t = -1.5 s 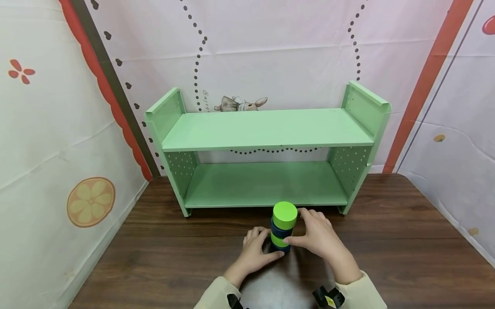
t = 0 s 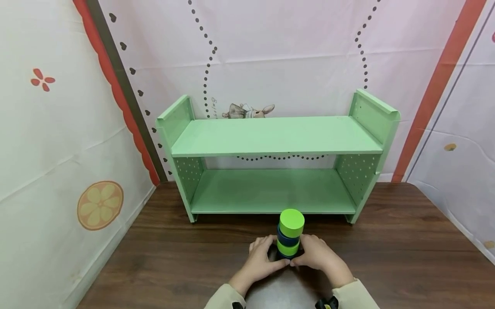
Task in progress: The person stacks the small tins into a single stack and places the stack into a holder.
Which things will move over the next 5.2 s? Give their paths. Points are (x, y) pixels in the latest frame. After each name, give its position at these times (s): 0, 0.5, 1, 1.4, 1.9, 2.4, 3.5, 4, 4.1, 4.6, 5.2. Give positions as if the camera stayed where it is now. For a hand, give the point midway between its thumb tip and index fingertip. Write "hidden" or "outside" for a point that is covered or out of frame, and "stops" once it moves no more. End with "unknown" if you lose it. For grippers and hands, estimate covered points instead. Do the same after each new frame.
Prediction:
left hand: (284, 251) (284, 251) (284, 251) (284, 251) (284, 252) (283, 253) (284, 256) (285, 256) (286, 256) (286, 257) (286, 261)

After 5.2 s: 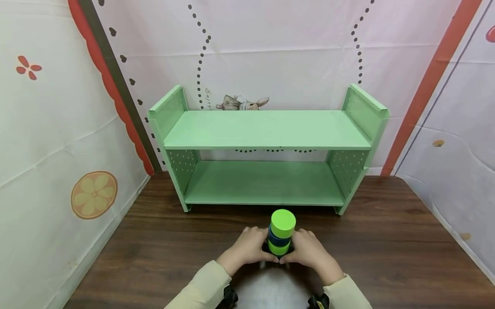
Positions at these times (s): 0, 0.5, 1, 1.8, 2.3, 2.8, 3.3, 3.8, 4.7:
stack of green and blue round tins: (280, 235) (278, 235) (277, 236) (277, 234) (278, 229) (277, 226) (278, 222) (278, 217) (274, 212)
left hand: (276, 251) (274, 254) (273, 254) (271, 254) (272, 249) (272, 245) (272, 243) (271, 239) (269, 234)
right hand: (277, 254) (275, 257) (274, 258) (273, 256) (274, 249) (275, 246) (274, 243) (275, 239) (270, 234)

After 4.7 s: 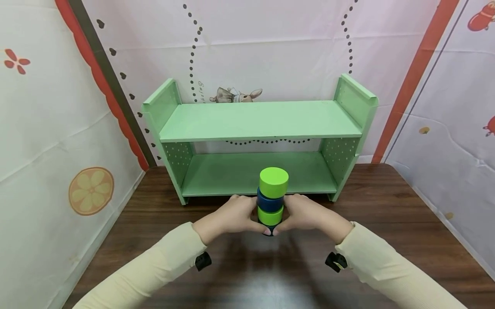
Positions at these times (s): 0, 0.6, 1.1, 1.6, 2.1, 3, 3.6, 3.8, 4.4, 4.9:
stack of green and blue round tins: (271, 201) (269, 195) (268, 184) (267, 174) (267, 166) (269, 155) (270, 141) (273, 135) (276, 119) (273, 109)
left hand: (266, 222) (265, 218) (263, 208) (263, 198) (262, 191) (264, 181) (266, 165) (268, 161) (269, 145) (267, 134)
right hand: (268, 222) (267, 218) (265, 208) (264, 198) (264, 191) (267, 180) (268, 165) (272, 161) (274, 146) (271, 136)

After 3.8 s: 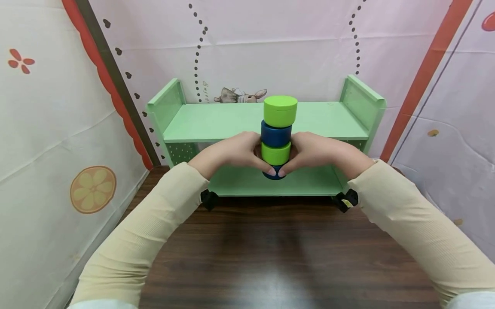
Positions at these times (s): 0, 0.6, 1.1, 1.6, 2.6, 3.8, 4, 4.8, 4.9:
stack of green and blue round tins: (277, 137) (280, 121) (278, 110) (274, 103) (271, 100) (269, 95) stops
left hand: (272, 163) (273, 147) (271, 136) (269, 129) (265, 124) (254, 125) (253, 127) (248, 136) (246, 137)
right hand: (276, 163) (278, 148) (275, 138) (272, 131) (269, 126) (270, 123) (271, 124) (277, 133) (279, 134)

